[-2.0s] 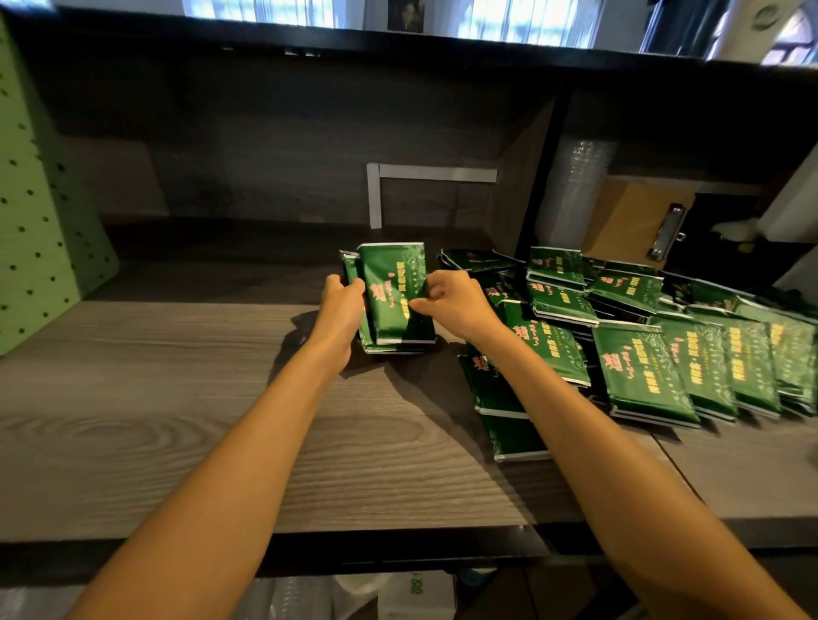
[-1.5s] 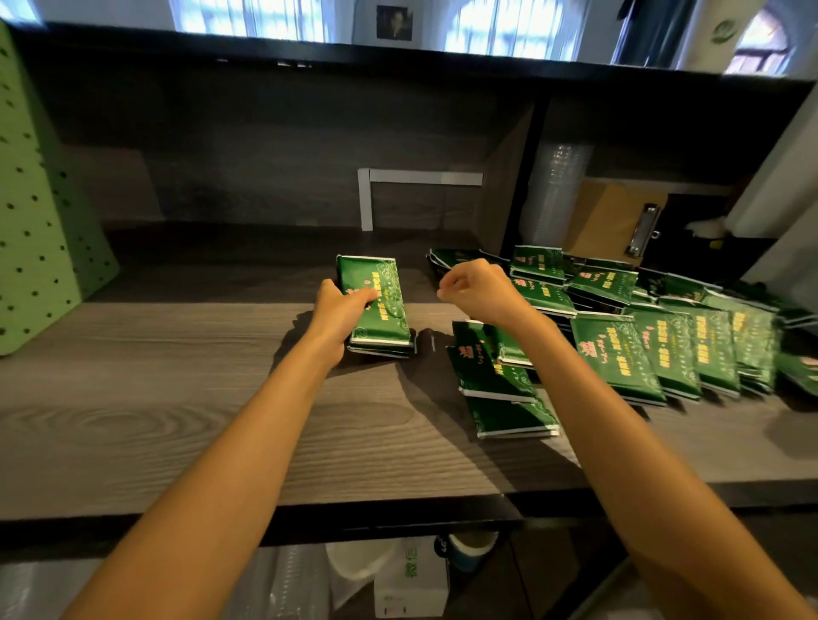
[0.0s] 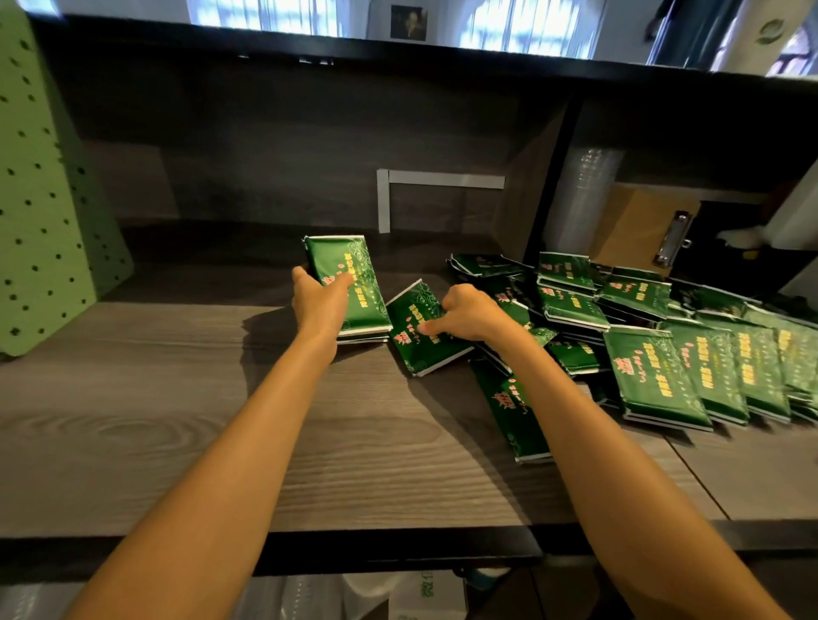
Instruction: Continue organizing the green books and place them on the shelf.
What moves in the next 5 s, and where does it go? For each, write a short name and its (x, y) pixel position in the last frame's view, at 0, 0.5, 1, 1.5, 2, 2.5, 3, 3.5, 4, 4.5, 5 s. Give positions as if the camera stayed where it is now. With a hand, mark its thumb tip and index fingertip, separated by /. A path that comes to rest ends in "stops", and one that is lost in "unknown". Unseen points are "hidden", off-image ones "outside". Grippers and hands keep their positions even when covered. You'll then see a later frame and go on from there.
stack of green booklets: (350, 295) (361, 304) (385, 311) (367, 311) (363, 313) (361, 307) (382, 318) (401, 322) (408, 326) (391, 298) (420, 308)
green booklet: (426, 329) (404, 283) (384, 290) (367, 296) (361, 298) (354, 293) hidden hidden hidden hidden hidden
green booklet: (521, 323) (521, 323) (521, 323) (500, 329) (444, 340) (428, 281) (376, 296) (404, 307) (413, 313) (391, 284) hidden
green booklet: (513, 412) (513, 412) (513, 412) (513, 412) (513, 412) (513, 412) (513, 412) (513, 412) (531, 412) (478, 278) (434, 288)
left hand: (346, 275)/(314, 269) (352, 276)/(326, 274) (390, 290)/(356, 281) (372, 294)/(345, 291) (368, 296)/(341, 292) (356, 287)/(326, 286) (374, 273)/(330, 280) (401, 295)/(370, 294) (409, 300)/(380, 301) (392, 276)/(365, 275) (421, 276)/(394, 279)
right hand: (412, 327)/(442, 323) (424, 294)/(422, 283) (425, 290)/(439, 285) (439, 325)/(445, 304) (426, 334)/(474, 336) (446, 283)/(448, 265) (394, 295)/(404, 274) (484, 346)/(521, 342) (466, 371)/(514, 341) (475, 276)/(480, 256) (449, 280)/(444, 265)

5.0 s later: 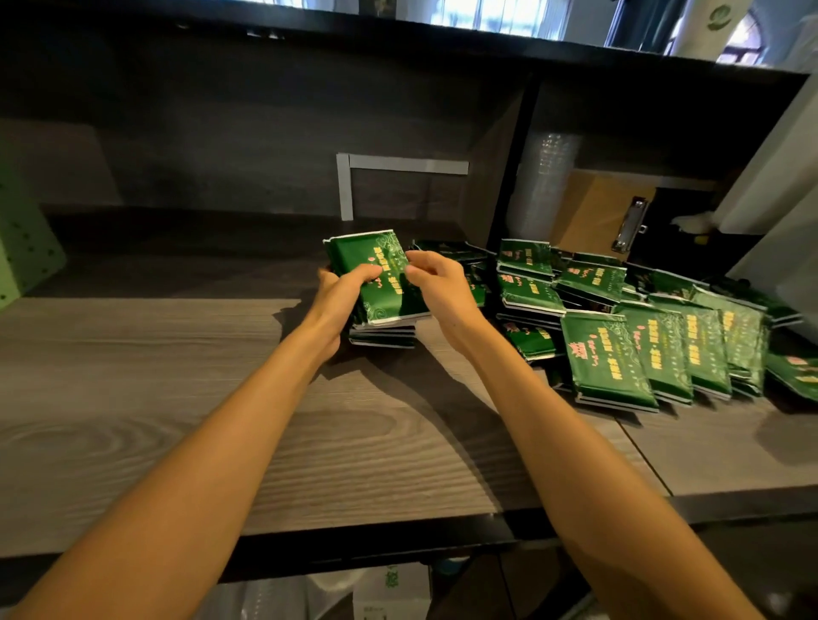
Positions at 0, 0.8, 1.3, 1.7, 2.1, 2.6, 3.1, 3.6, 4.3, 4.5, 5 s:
stack of green booklets: (378, 297) (346, 295) (329, 298) (321, 294) (331, 292) (354, 293) (358, 293) (335, 293) (325, 288) (324, 287) (346, 287)
green booklet: (380, 275) (346, 276) (328, 279) (319, 276) (316, 274) hidden hidden hidden hidden hidden hidden
green booklet: (477, 290) (410, 326) (398, 316) (400, 302) (373, 264) (357, 270) (362, 274) (337, 271) (328, 268) (327, 267) hidden
green booklet: (530, 293) (530, 293) (530, 293) (530, 293) (530, 293) (530, 293) (536, 302) (407, 301) (403, 310) (423, 272) (359, 262)
left hand: (377, 264)/(351, 268) (346, 268)/(325, 272) (330, 268)/(314, 272) (321, 268)/(297, 268) (322, 253)/(289, 263) (357, 267)/(332, 273) (361, 271)/(335, 276) (337, 265)/(321, 273) (328, 264)/(297, 269) (326, 263)/(291, 266) (336, 245)/(302, 265)
right hand: (407, 267)/(403, 252) (412, 301)/(409, 300) (388, 326)/(431, 283) (401, 306)/(426, 298) (398, 280)/(398, 266) (400, 269)/(394, 276) (484, 315)/(500, 285) (405, 315)/(399, 305) (402, 309)/(437, 290) (445, 277)/(452, 261) (383, 281)/(392, 255)

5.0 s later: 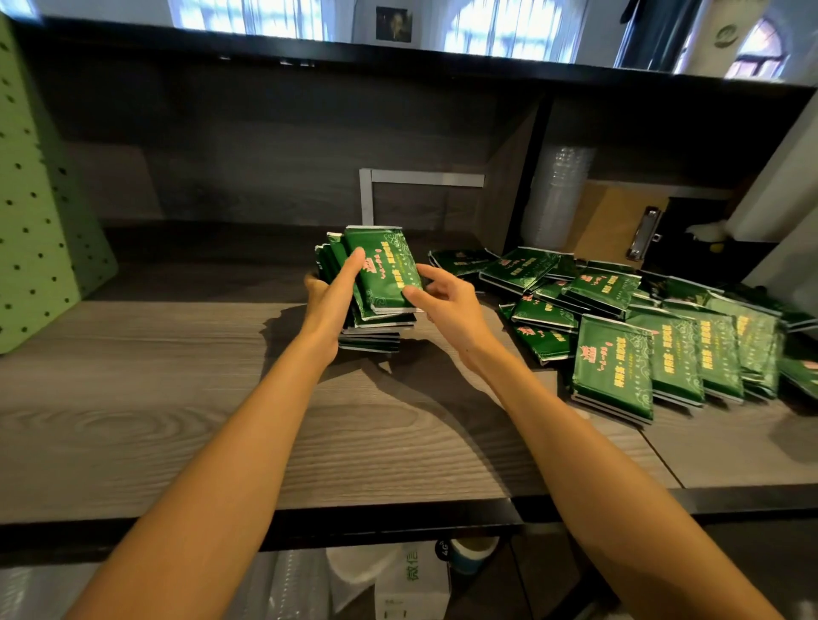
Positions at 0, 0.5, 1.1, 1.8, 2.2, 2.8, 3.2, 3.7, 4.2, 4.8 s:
stack of green booklets: (371, 291) (405, 293) (399, 302) (390, 286) (369, 296) (367, 296) (359, 295) (357, 293) (361, 294) (399, 308)
green booklet: (385, 268) (409, 299) (400, 315) (392, 285) (368, 276) (366, 279) (358, 279) (357, 277) hidden hidden
green booklet: (461, 261) (461, 261) (461, 261) (461, 261) (461, 261) (443, 284) (434, 292) (429, 265) (378, 267) (400, 321)
green booklet: hidden hidden hidden hidden hidden (434, 314) (425, 310) (451, 318) stops
left hand: (363, 252)/(330, 272) (406, 315)/(397, 254) (424, 292)/(376, 231) (397, 277)/(393, 270) (369, 271)/(376, 282) (369, 273)/(376, 284) (360, 273)/(368, 282) (359, 269)/(366, 278) (349, 252)/(376, 270) (394, 325)/(397, 262)
right hand: (407, 285)/(414, 262) (413, 323)/(406, 270) (404, 345)/(400, 279) (409, 312)/(405, 281) (419, 304)/(442, 280) (453, 308)/(450, 316) (412, 317)/(434, 281) (446, 265)/(439, 251) (373, 309)/(363, 278) (401, 336)/(398, 273)

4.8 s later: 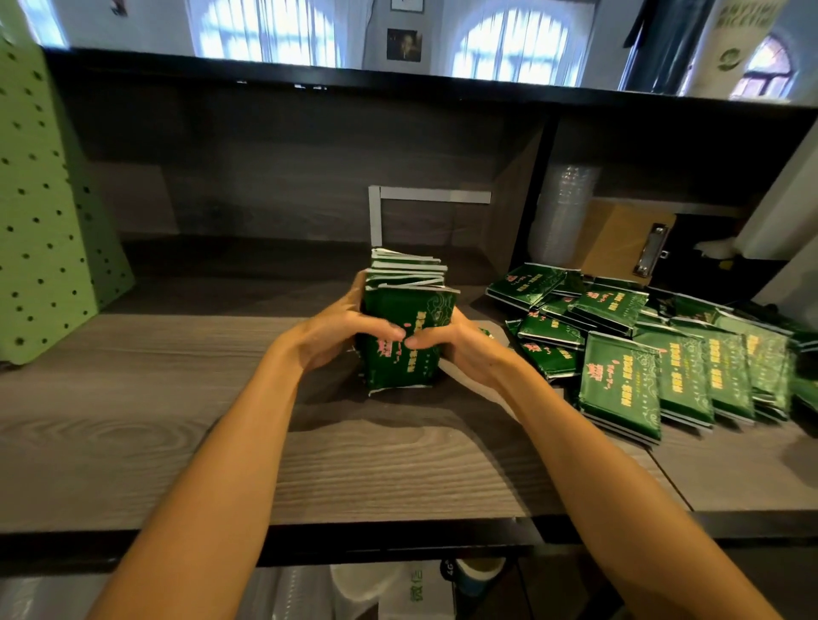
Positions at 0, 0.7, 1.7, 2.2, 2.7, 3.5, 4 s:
stack of green booklets: (405, 323) (405, 328) (377, 193) (147, 19) outside outside outside
green booklet: (406, 336) (406, 342) (377, 157) outside hidden outside outside
left hand: (400, 341)/(404, 279) (416, 325)/(369, 252) (382, 183)/(358, 202) outside/(140, 75) outside outside outside
right hand: (408, 352)/(405, 289) (406, 364)/(400, 297) (392, 210)/(374, 209) outside/(170, 75) outside outside outside

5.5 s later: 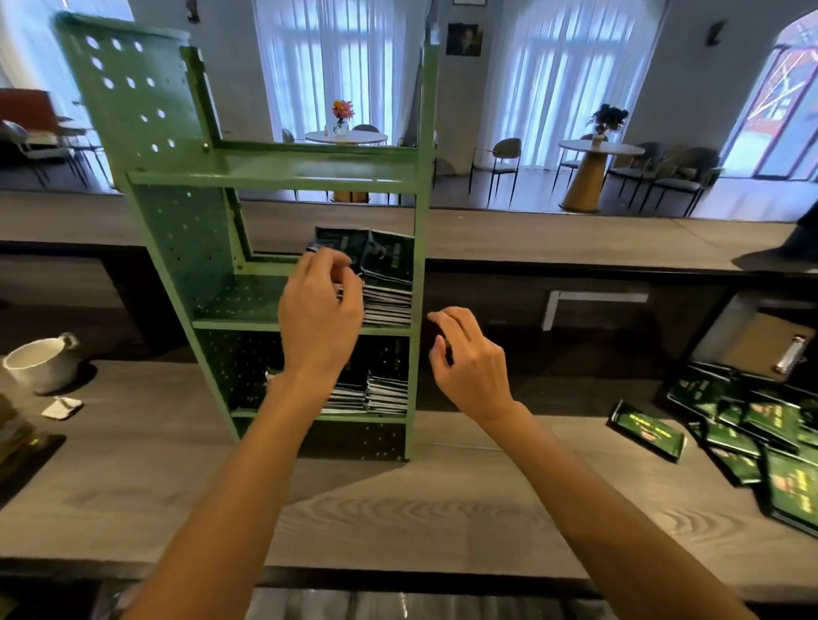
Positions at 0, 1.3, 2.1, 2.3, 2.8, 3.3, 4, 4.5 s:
green booklet: (647, 431) (647, 430) (645, 430) (632, 432) (622, 425) (624, 433) (630, 455) (630, 456)
green booklet: (698, 389) (698, 389) (698, 389) (696, 391) (679, 386) (614, 409) (618, 420) (618, 421)
green booklet: hidden hidden hidden hidden hidden (735, 431) (710, 415) (710, 415)
left hand: (343, 263)/(346, 259) (643, 432)/(628, 428) (650, 432)/(609, 401) (635, 430)/(627, 408) (621, 422)/(627, 413) (630, 414)/(619, 414) (639, 430)/(632, 425) (640, 430)/(631, 425)
right hand: (437, 334)/(430, 319) (683, 439)/(671, 415) (691, 431)/(675, 421) (690, 428)/(686, 410) (688, 421)/(680, 404) (668, 441)/(645, 435) (684, 427)/(684, 412) (679, 423)/(680, 410)

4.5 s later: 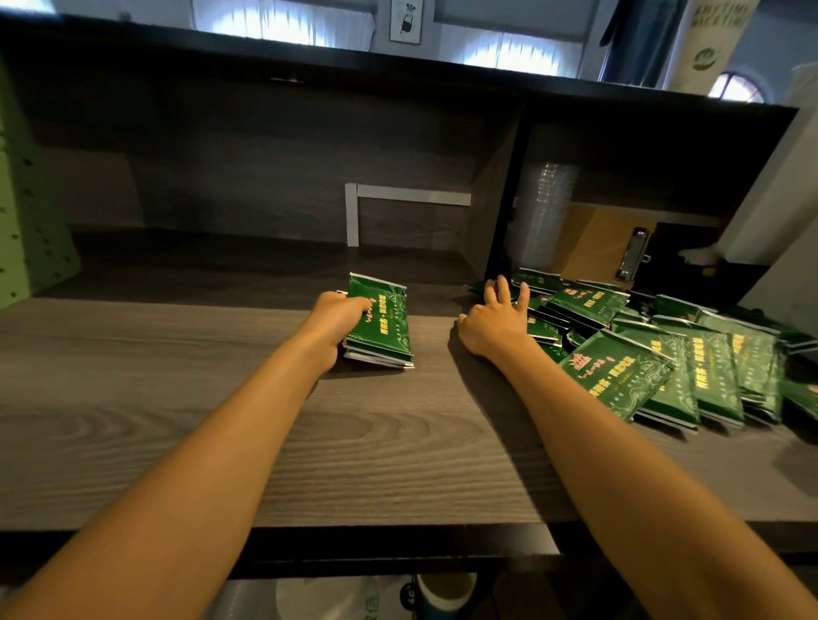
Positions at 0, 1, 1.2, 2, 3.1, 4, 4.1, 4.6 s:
green booklet: (496, 293) (359, 290) (368, 293) (380, 309) (353, 308) (347, 304) hidden hidden
green booklet: (542, 331) (542, 331) (542, 331) (539, 331) (413, 323) (401, 290) (392, 301) (381, 308)
left hand: (372, 302)/(372, 304) (355, 274)/(349, 292) (367, 299)/(355, 296) (382, 299)/(340, 254) (350, 304)/(301, 265) (333, 286)/(305, 282) (347, 274)/(316, 282) (374, 300)/(344, 295)
right hand: (460, 314)/(475, 306) (391, 304)/(371, 304) (409, 290)/(388, 289) (484, 331)/(490, 313) (412, 329)/(445, 310) (419, 297)/(423, 282) (405, 302)/(413, 296) (456, 326)/(467, 318)

